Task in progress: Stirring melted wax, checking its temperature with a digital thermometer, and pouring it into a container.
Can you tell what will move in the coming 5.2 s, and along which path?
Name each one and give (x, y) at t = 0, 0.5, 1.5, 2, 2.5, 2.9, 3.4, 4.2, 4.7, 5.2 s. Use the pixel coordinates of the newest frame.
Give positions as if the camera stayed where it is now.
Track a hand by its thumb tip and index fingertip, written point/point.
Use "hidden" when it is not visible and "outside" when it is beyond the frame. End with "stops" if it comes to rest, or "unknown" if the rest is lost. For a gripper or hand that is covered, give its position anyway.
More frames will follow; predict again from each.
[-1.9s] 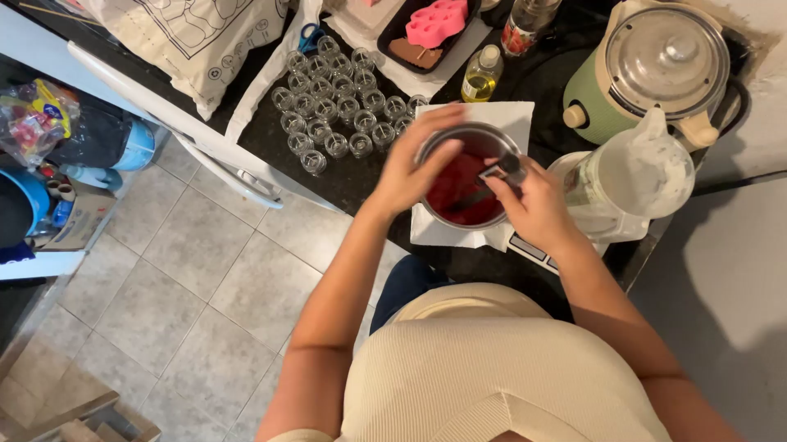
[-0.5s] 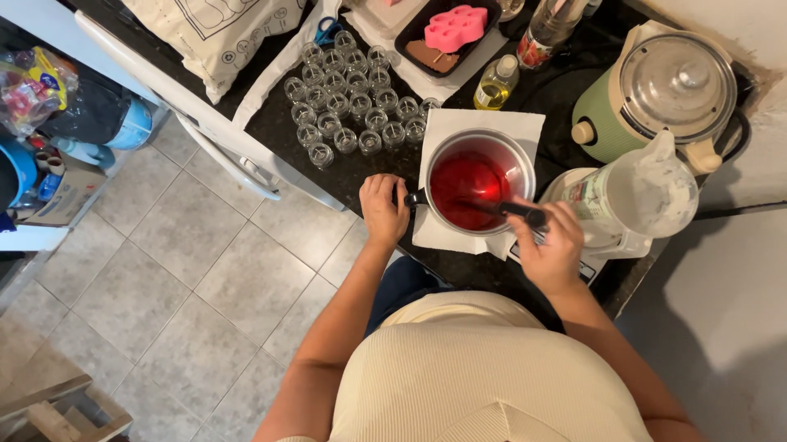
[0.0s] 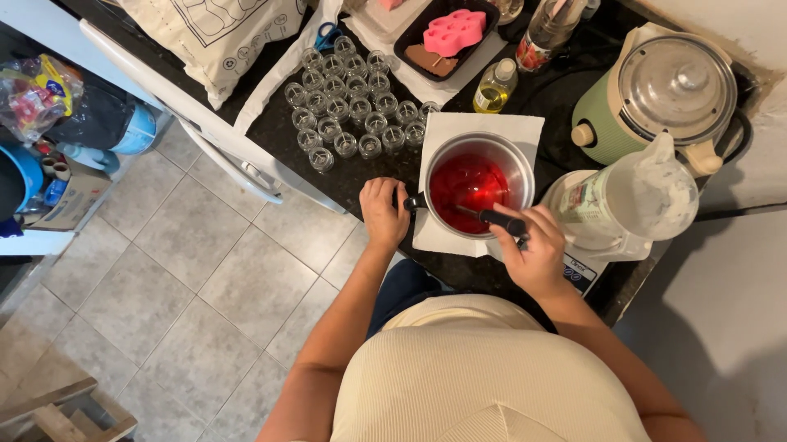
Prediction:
black digital probe thermometer: (494, 219) (494, 208) (526, 201) (518, 218) (487, 211) (512, 190) (515, 211) (490, 213) (525, 192) (526, 199)
flat metal stirring utensil: (477, 215) (474, 200) (502, 194) (495, 216) (468, 206) hidden hidden (470, 214) (486, 210) (502, 206)
right hand: (490, 225)/(495, 208) (490, 216)/(495, 201) (522, 207)/(531, 192) (515, 225)/(519, 211) (483, 219)/(485, 201) (509, 195)/(515, 177) (509, 216)/(514, 202) (483, 220)/(486, 203) (522, 198)/(528, 181) (525, 207)/(531, 194)

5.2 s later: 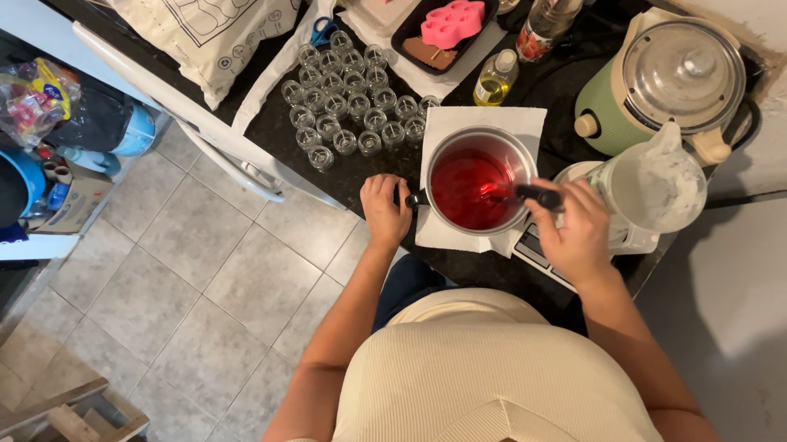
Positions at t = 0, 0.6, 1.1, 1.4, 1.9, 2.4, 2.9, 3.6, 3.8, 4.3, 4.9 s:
black digital probe thermometer: (529, 193) (513, 200) (524, 194) (520, 194) (503, 218) (510, 191) (511, 173) (509, 179) (510, 182) (515, 183) (513, 196)
flat metal stirring utensil: (504, 200) (493, 213) (498, 206) (500, 201) (486, 217) hidden hidden hidden hidden (496, 199) (497, 207)
right hand: (527, 201)/(534, 187) (507, 207)/(509, 196) (523, 199)/(525, 186) (514, 201)/(524, 191) (500, 224)/(503, 206) (502, 200)/(508, 182) (509, 179)/(514, 161) (516, 185)/(511, 167) (513, 190)/(513, 178) (516, 192)/(520, 189) (512, 204)/(515, 194)

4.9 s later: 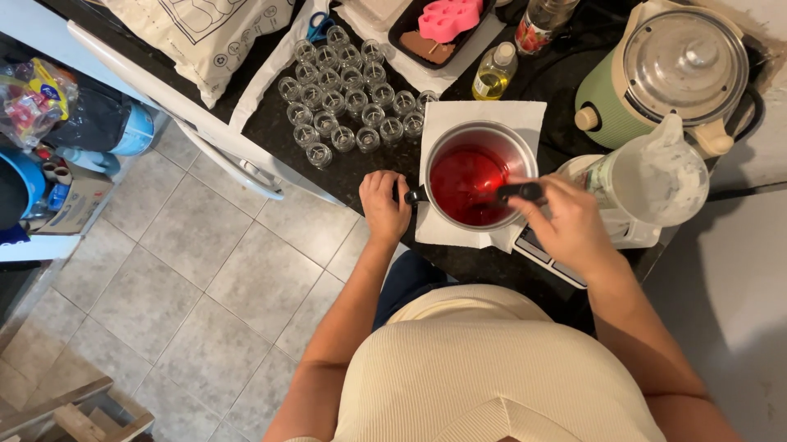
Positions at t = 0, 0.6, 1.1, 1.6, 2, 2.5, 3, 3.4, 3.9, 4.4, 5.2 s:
black digital probe thermometer: (512, 192) (484, 203) (486, 182) (513, 171) (500, 208) (496, 198) (510, 167) (488, 203) (495, 156) (513, 157) (524, 170)
flat metal stirring utensil: (496, 203) hidden hidden hidden (482, 207) hidden hidden hidden hidden (492, 169) (499, 186)
right hand: (511, 199)/(513, 189) (481, 207)/(479, 190) (487, 191)/(486, 175) (511, 182)/(509, 161) (499, 216)/(495, 197) (499, 201)/(492, 183) (512, 175)/(510, 160) (488, 210)/(481, 189) (491, 164)/(496, 157) (508, 163)/(514, 153) (529, 175)/(528, 159)

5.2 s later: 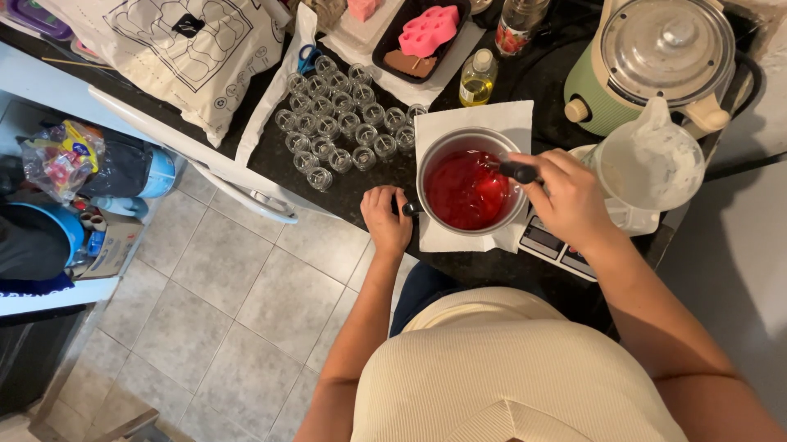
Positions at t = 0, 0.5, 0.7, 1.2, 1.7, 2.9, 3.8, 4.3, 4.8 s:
black digital probe thermometer: (512, 171) (509, 185) (512, 174) (495, 179) (484, 193) (493, 202) (501, 182) (487, 207) (497, 180)
flat metal stirring utensil: (488, 189) (493, 198) (488, 196) (475, 192) (466, 203) hidden hidden hidden hidden
right hand: (517, 175)/(514, 160) (510, 194)/(509, 185) (515, 177)/(513, 163) (489, 184)/(494, 176) (483, 201)/(483, 189) (494, 212)/(490, 193) (501, 189)/(500, 173) (487, 213)/(483, 195) (496, 189)/(499, 174)

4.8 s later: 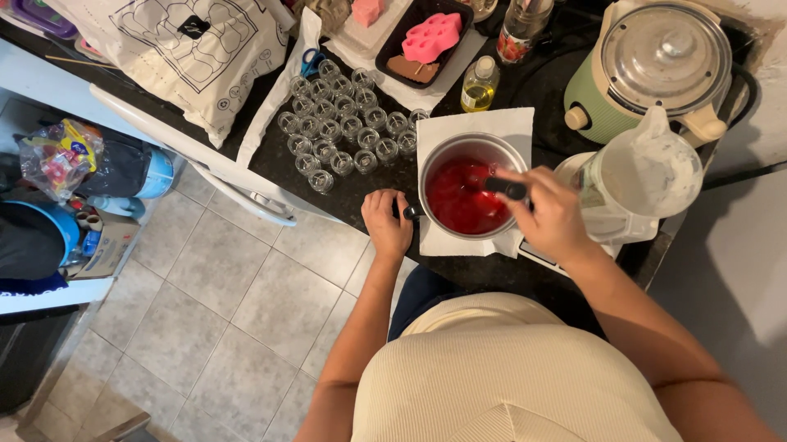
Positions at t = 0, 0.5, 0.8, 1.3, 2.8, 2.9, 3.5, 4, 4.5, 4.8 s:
black digital probe thermometer: (498, 185) (512, 173) (489, 207) (504, 170) (484, 149) (481, 151) (452, 156) stops
flat metal stirring utensil: hidden hidden hidden hidden (482, 190) (480, 193) (510, 169) (497, 207) (506, 213) (504, 185)
left hand: (398, 193)/(402, 199) (398, 194)/(403, 199) (399, 194)/(402, 199) (398, 194)/(402, 199) (479, 192)/(474, 136) (484, 184)/(480, 126) (463, 172)/(449, 108) (454, 167)/(438, 101) stops
right hand: (497, 194)/(500, 180) (510, 180)/(512, 161) (489, 214)/(487, 197) (504, 179)/(505, 166) (478, 156)/(493, 165) (478, 159)/(490, 165) (515, 157)/(512, 156) (521, 192)/(515, 195) (514, 205)/(510, 207) (523, 178)/(518, 178)

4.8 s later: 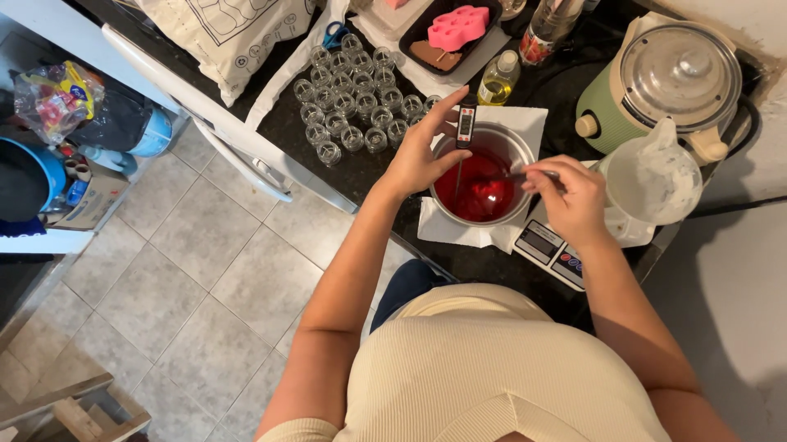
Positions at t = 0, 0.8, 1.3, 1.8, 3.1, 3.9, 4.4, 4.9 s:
flat metal stirring utensil: (513, 176) (520, 173) (510, 180) (509, 214) (515, 205) (494, 182) (520, 168) (505, 211)
left hand: (469, 154)/(464, 84) (469, 151)/(462, 85) (469, 152)/(463, 84) (467, 151)/(462, 84) (467, 154)/(462, 87) (458, 158)/(448, 93) stops
right hand: (532, 170)/(528, 171) (525, 173)/(523, 170) (533, 173)/(528, 175) (514, 207)/(509, 208) (520, 194)/(520, 198) (500, 172)/(496, 174) (528, 161)/(529, 161) (512, 197)/(511, 206)

